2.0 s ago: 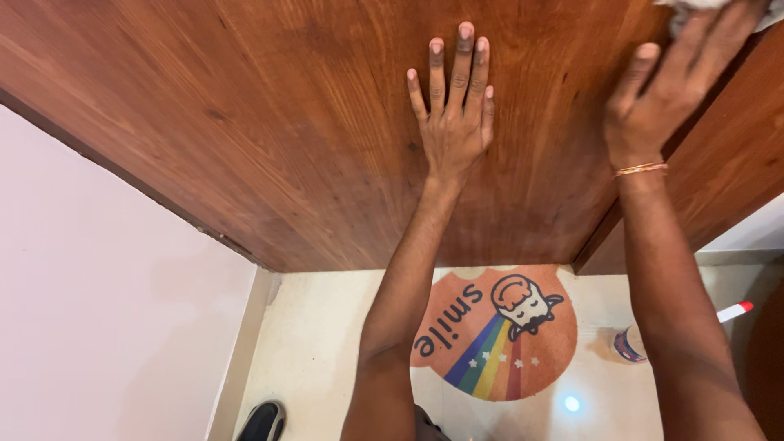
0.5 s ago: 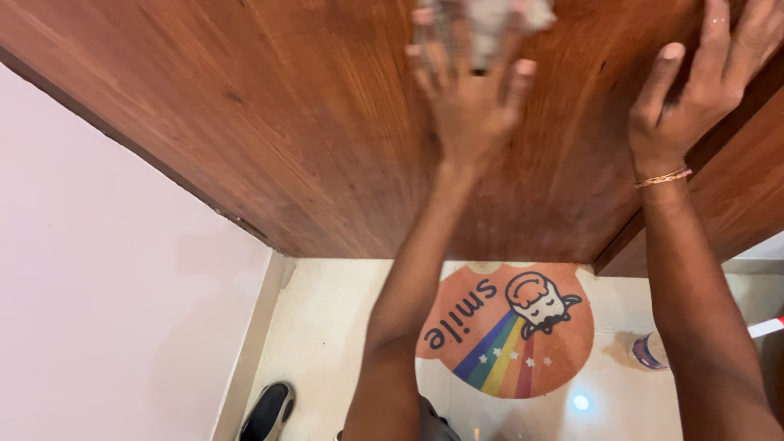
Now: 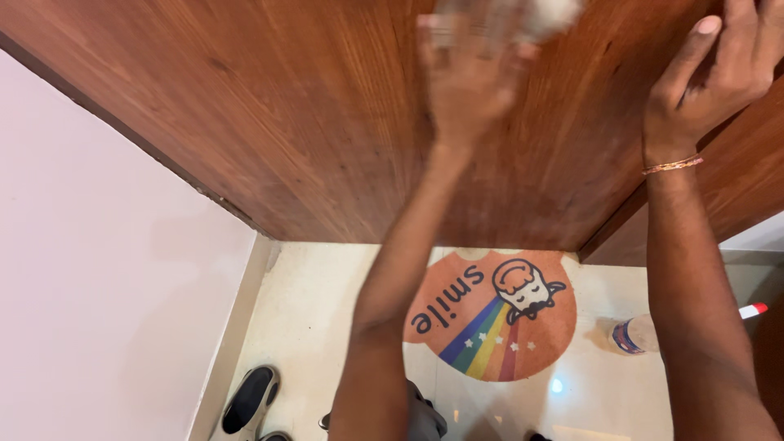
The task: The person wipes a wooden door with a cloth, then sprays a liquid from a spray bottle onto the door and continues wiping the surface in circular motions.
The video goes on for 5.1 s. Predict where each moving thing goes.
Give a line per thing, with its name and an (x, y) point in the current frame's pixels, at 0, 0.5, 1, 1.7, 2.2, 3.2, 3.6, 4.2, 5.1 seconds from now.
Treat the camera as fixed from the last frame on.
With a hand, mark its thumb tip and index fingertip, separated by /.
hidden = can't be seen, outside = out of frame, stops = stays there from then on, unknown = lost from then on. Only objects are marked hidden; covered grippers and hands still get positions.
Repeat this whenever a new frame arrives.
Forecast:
light grey cloth: (521, 15) (588, 27) (400, 13) (613, 28) (497, 15) (500, 4) (566, 111) (592, 25) (586, 16)
left hand: (520, 51)/(509, 4) (585, 79)/(584, 32) (459, 13)/outside (610, 56)/(611, 9) (515, 35)/outside (536, 29)/outside (552, 129)/(589, 108) (583, 60)/(640, 16) (582, 47)/(637, 3)
right hand: (711, 21)/outside (713, 24)/outside (715, 32)/outside (726, 29)/(716, 26) (705, 35)/(710, 13) (696, 47)/outside (709, 31)/(727, 2) (710, 31)/(716, 0) (693, 33)/(714, 1)

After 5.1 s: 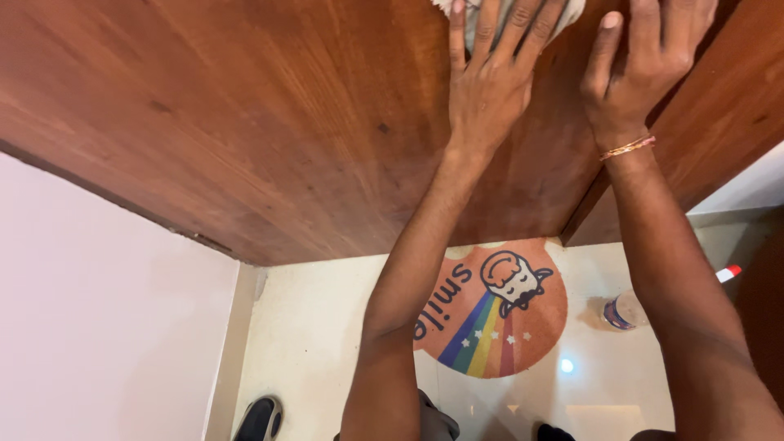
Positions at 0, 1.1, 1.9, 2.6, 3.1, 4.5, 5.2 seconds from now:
light grey cloth: (510, 16) (520, 28) (549, 52) (522, 16) (441, 44) (588, 11) (539, 44)
left hand: (515, 45)/outside (502, 70)/(558, 33) (519, 83)/(569, 52) (527, 48)/outside (467, 75)/(480, 43) (445, 67)/(470, 32) (451, 68)/(464, 32)
right hand: (610, 20)/outside (582, 50)/outside (638, 32)/outside (644, 40)/outside (649, 28)/outside (577, 28)/outside (512, 77)/(500, 48)

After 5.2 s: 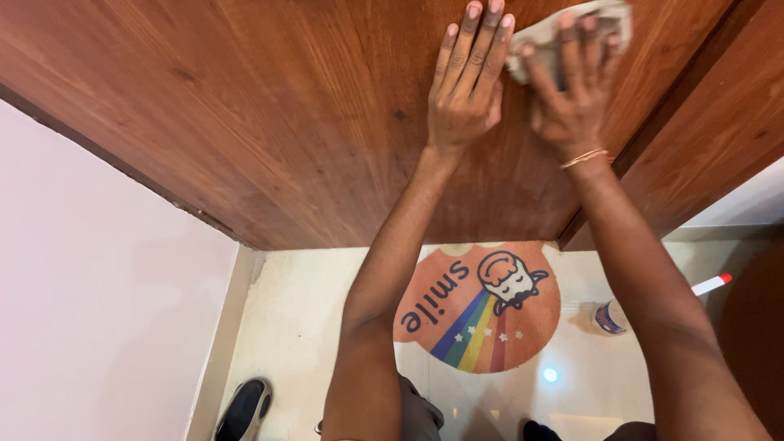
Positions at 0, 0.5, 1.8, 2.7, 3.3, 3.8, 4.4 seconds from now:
light grey cloth: (571, 40) (609, 33) outside (619, 9) (580, 20) outside outside
left hand: (484, 57)/(505, 18) (479, 59)/(509, 21) (478, 64)/(508, 21) (480, 64)/(510, 21) (485, 65)/(511, 22) (485, 69)/(508, 24) (493, 70)/(518, 16)
right hand: (539, 73)/(531, 41) (564, 72)/(574, 29) (650, 4)/outside outside (548, 59)/(561, 8) (578, 52)/outside (667, 9)/outside

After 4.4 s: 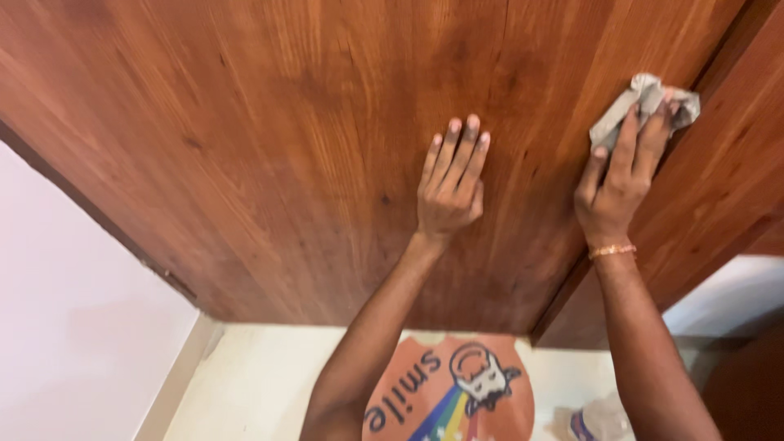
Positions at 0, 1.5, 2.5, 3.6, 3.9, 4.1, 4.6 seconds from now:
light grey cloth: (643, 113) (508, 148) (457, 167) (428, 125) (522, 155) (482, 178) (489, 122)
left hand: (464, 169)/(483, 131) (526, 185)/(539, 154) (461, 194)/(485, 167) (456, 159)/(470, 127) (511, 197)/(543, 165) (471, 208)/(510, 184) (490, 158)/(517, 124)
right hand: (602, 140)/(630, 102) (573, 147)/(590, 106) (574, 149)/(583, 113) (570, 151)/(580, 115) (568, 150)/(581, 116) (570, 152)/(579, 120) (527, 162)/(528, 127)

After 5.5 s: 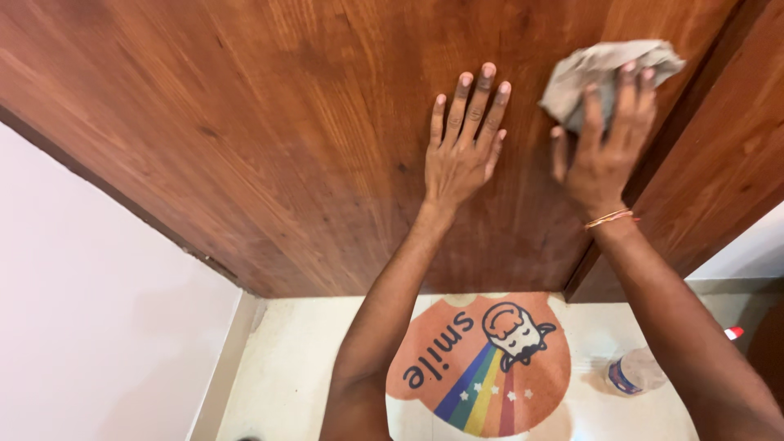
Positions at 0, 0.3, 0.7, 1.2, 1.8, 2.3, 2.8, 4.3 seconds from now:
light grey cloth: (606, 80) (572, 117) (554, 103) (602, 77) (637, 97) (584, 93) (637, 80) (618, 105)
left hand: (498, 124)/(505, 85) (497, 132)/(503, 97) (494, 136)/(502, 99) (492, 141)/(502, 106) (490, 138)/(501, 106) (488, 139)/(499, 107) (489, 139)/(500, 106) (492, 152)/(500, 120)
right hand: (561, 127)/(594, 85) (533, 152)/(557, 121) (509, 152)/(516, 117) (547, 133)/(556, 96) (583, 134)/(608, 116) (552, 131)/(549, 104) (574, 126)/(597, 81) (565, 146)/(588, 105)

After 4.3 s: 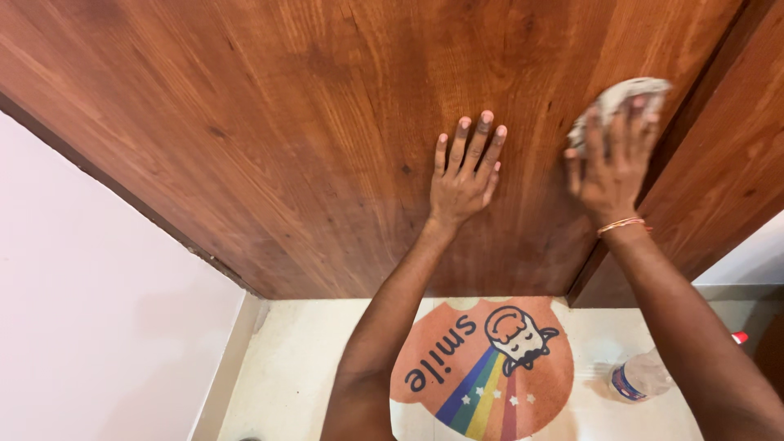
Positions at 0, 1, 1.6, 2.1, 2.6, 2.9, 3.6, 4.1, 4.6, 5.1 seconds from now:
light grey cloth: (617, 113) (594, 165) (541, 147) (624, 138) (573, 120) (636, 135) (616, 149) (633, 117) (559, 132) (611, 146)
right hand: (566, 154)/(587, 113) (570, 193)/(569, 165) (519, 183)/(517, 156) (555, 170)/(604, 131) (520, 165)/(547, 118) (565, 174)/(612, 134) (554, 185)/(586, 142) (567, 161)/(601, 116) (520, 177)/(535, 135) (586, 170)/(586, 145)

